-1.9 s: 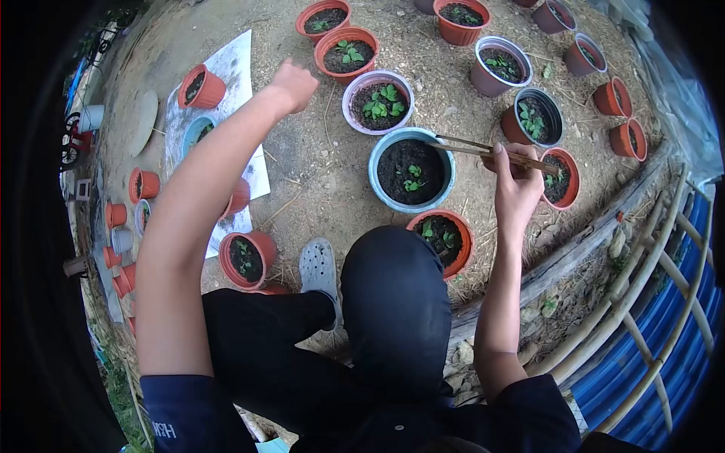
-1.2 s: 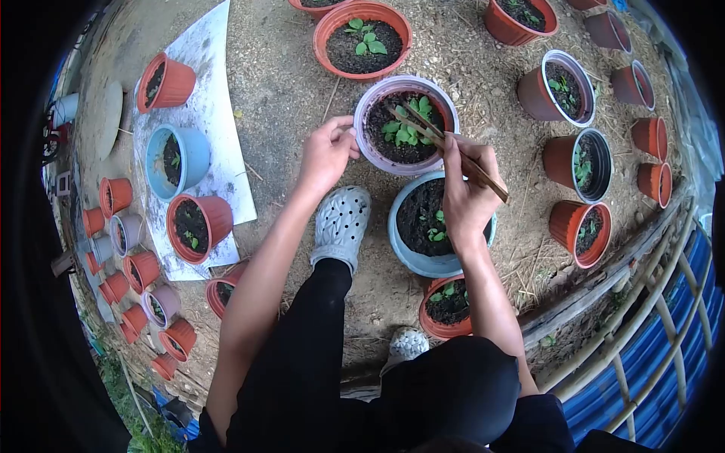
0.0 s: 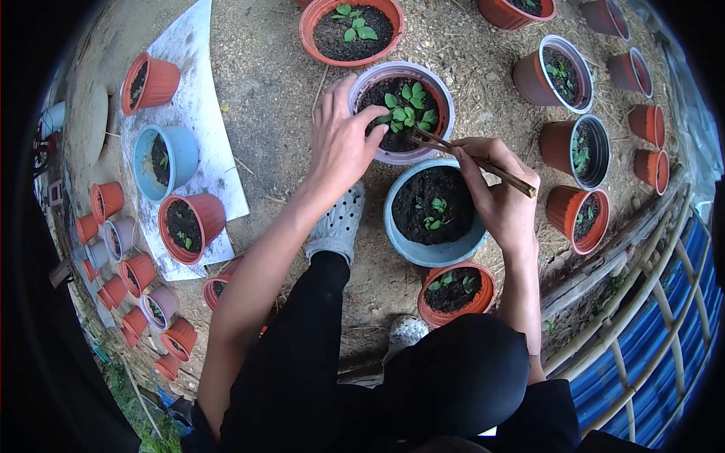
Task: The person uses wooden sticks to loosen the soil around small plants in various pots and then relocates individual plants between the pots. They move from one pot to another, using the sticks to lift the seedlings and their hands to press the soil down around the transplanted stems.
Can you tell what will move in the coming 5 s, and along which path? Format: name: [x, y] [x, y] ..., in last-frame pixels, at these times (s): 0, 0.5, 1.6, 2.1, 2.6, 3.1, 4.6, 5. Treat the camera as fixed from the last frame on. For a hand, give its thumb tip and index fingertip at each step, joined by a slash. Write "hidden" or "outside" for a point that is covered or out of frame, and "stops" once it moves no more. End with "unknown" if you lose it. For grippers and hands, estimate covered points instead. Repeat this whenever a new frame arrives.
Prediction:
split wooden stick tongs: [473, 160] [484, 148] [478, 122] [507, 142] [429, 29] outside outside outside
left hand: [381, 129]/[382, 112] [401, 141]/[402, 131] [396, 123]/[399, 110] [371, 115]/[369, 95] [311, 47]/[297, 44] [301, 37]/[303, 38] [267, 2]/outside outside
right hand: [459, 157]/[465, 149] [472, 137]/[481, 138] [468, 110]/[477, 116] [507, 127]/[515, 132] [413, 23]/[421, 21] outside outside outside

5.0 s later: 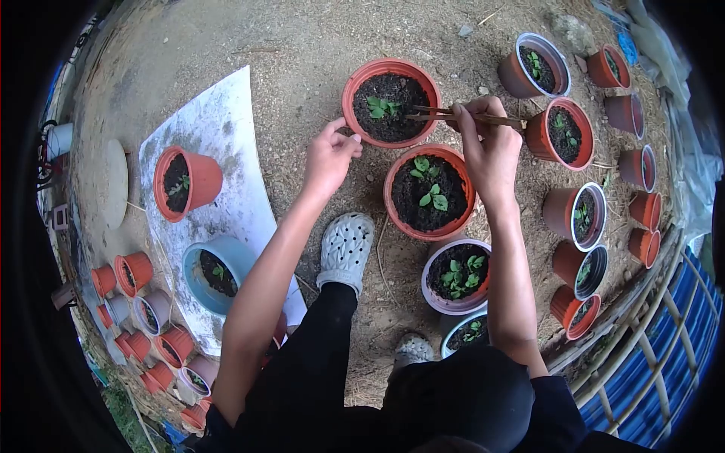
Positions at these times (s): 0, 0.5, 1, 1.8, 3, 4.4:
split wooden stick tongs: [464, 117] [432, 87] [467, 111] [470, 121] [594, 389] hidden
left hand: [359, 136]/[349, 120] [361, 129]/[353, 121] [359, 130]/[351, 121] [360, 131]/[349, 120] [607, 278]/[610, 270] unknown
right hand: [462, 108]/[468, 111] [425, 84]/[432, 82] [454, 97]/[464, 101] [460, 112]/[466, 116] [596, 395]/[594, 394] unknown

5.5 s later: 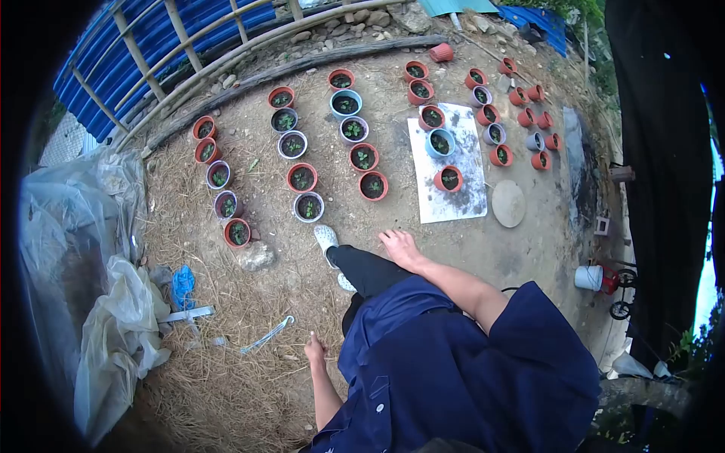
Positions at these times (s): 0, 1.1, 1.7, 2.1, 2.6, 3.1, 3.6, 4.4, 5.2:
split wooden stick tongs: hidden [327, 198] [329, 198] [325, 199] [325, 197] [324, 195] [321, 200] [315, 207] [313, 203]
left hand: [310, 330]/[319, 339] [292, 215]/[290, 214] [291, 203]/[287, 196] [291, 206]/[288, 202] stops
right hand: [386, 246]/[379, 235] [325, 197]/[328, 196] [328, 198]/[330, 195] [324, 199]/[325, 197] [323, 198]/[325, 196] [323, 195]/[324, 193] [320, 198]/[323, 198] [313, 207]/[315, 206] [312, 205]/[313, 203]

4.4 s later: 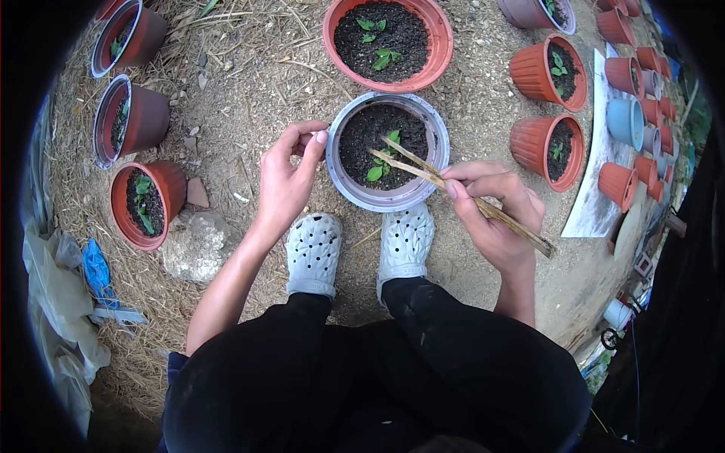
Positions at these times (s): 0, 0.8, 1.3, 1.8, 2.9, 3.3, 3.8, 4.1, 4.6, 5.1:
split wooden stick tongs: [464, 194] [453, 169] [461, 205] [477, 215] [556, 107] [501, 59] [522, 71] [505, 83] [498, 81] [505, 86]
left hand: [322, 135]/[322, 128] [325, 136]/[324, 128] [327, 135]/[325, 128] [328, 138]/[324, 128] [340, 68]/[336, 72] [344, 63]/[336, 80] stops
right hand: [450, 185]/[471, 192] [441, 171]/[461, 171] [443, 208]/[463, 204] [459, 221]/[477, 215] [581, 119]/[595, 121] [510, 54]/[517, 55] [525, 64]/[537, 68] [496, 73]/[511, 75] [488, 73]/[504, 73] [501, 76]/[518, 77]

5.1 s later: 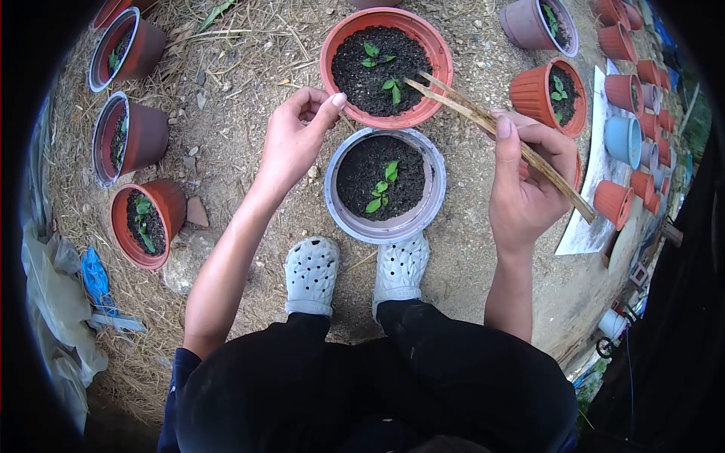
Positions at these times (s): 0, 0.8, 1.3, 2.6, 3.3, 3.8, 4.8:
split wooden stick tongs: [504, 135] [469, 127] [473, 114] [486, 74] [504, 96] [524, 125] outside
left hand: [344, 97]/[335, 108] [344, 97]/[334, 108] [342, 98]/[335, 105] [342, 98]/[335, 105] [341, 98]/[333, 105] [257, 149]/[259, 152] [228, 75]/[231, 91]
right hand: [500, 124]/[518, 127] [457, 125]/[477, 119] [467, 111]/[478, 106] [490, 62]/[495, 61] [513, 88]/[515, 89] [536, 123]/[534, 117] outside

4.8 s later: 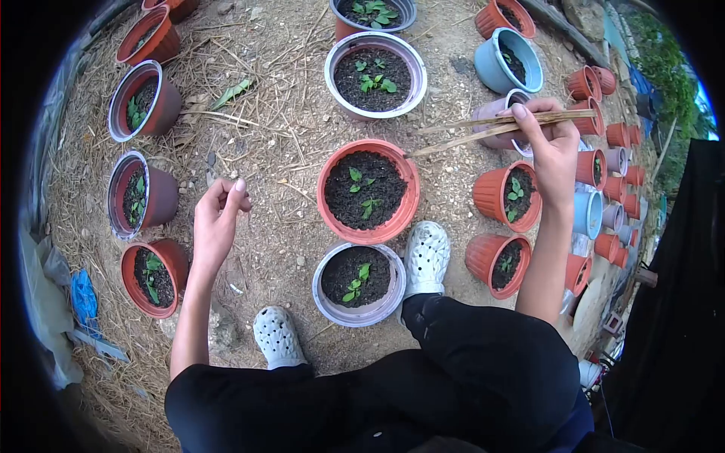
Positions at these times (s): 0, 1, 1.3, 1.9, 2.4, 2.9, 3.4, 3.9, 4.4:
split wooden stick tongs: [505, 126] [480, 89] [456, 93] [437, 85] [430, 56] [449, 53] [469, 67] [449, 65] [445, 60]
left hand: [243, 185]/[244, 196] [338, 96]/[322, 94] stops
right hand: [519, 109]/[517, 110] [464, 81]/[476, 79] [447, 86]/[455, 86] [443, 77]/[450, 75] [424, 54]/[428, 49] [448, 46]/[452, 45] [471, 58]/[476, 59] [441, 58]/[450, 58] [434, 52]/[443, 49]

